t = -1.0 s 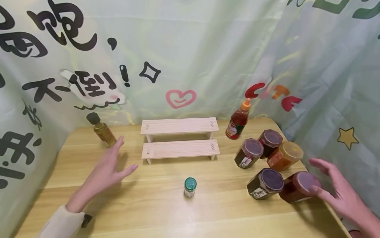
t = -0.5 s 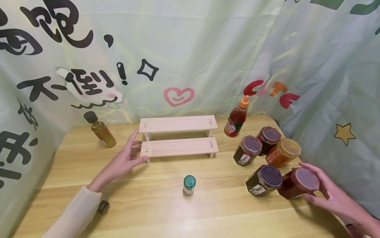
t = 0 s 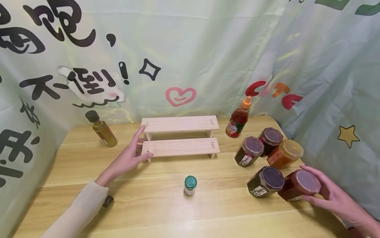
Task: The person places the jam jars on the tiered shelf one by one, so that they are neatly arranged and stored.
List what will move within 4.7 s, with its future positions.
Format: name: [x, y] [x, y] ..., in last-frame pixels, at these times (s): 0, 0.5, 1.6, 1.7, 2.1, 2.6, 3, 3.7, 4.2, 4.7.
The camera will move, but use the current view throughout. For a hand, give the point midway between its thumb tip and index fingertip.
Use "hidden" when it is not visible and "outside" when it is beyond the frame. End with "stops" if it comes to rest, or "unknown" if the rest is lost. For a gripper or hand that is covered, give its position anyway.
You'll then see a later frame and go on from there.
red jam jar: [299, 185] [299, 189] [313, 159] [310, 154] [292, 138] [260, 122] [231, 116] [195, 110] [176, 112] [166, 112]
right hand: [308, 182] [309, 183] [324, 153] [320, 149] [300, 133] [268, 117] [236, 109] [197, 104] [176, 106] [166, 106]

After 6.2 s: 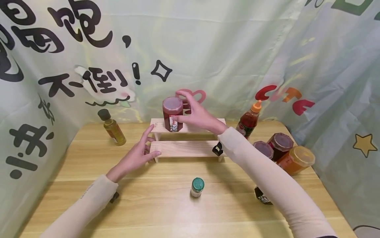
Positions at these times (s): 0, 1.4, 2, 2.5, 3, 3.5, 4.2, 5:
dark purple jam jar: [262, 196] [262, 196] [262, 196] [262, 196] [262, 196] [284, 189] [280, 189] [273, 180]
right hand: [177, 104] [236, 114] [266, 140] [284, 163] [282, 180] [283, 186] [280, 186] [275, 173]

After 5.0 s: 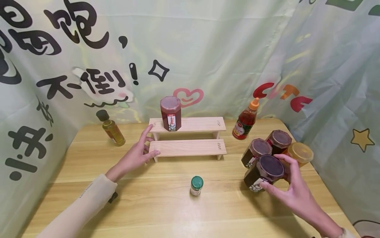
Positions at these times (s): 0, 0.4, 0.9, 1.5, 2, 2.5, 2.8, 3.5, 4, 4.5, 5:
dark purple jam jar: [264, 173] [258, 160] [249, 146] [232, 131] [222, 122] [215, 116] [210, 115] [206, 113] stops
right hand: [273, 170] [267, 157] [257, 142] [240, 126] [229, 116] [219, 110] [214, 109] [209, 107] [210, 107] [210, 106] [228, 102]

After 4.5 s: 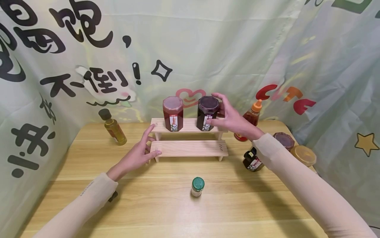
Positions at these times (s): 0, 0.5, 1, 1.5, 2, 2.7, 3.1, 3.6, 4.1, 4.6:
right hand: [213, 107] [231, 104] [252, 111] [271, 126] [274, 142] [267, 151] stops

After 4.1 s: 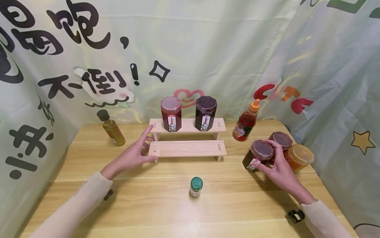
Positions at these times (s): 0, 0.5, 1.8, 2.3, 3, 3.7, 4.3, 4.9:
dark brown jam jar: [258, 155] [255, 154] [221, 144] [201, 141] [178, 141] [167, 141] [165, 140] [163, 139]
right hand: [264, 152] [262, 151] [226, 141] [204, 139] [181, 138] [170, 138] [167, 137] [166, 137]

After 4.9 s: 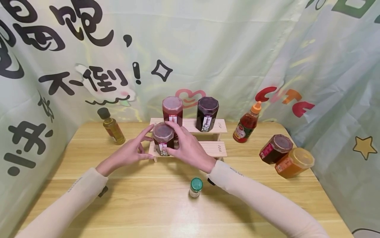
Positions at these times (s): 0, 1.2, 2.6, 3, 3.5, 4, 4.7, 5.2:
right hand: [167, 136] [205, 134] [296, 140] [308, 146] [306, 157] [304, 157] [304, 158] [308, 157]

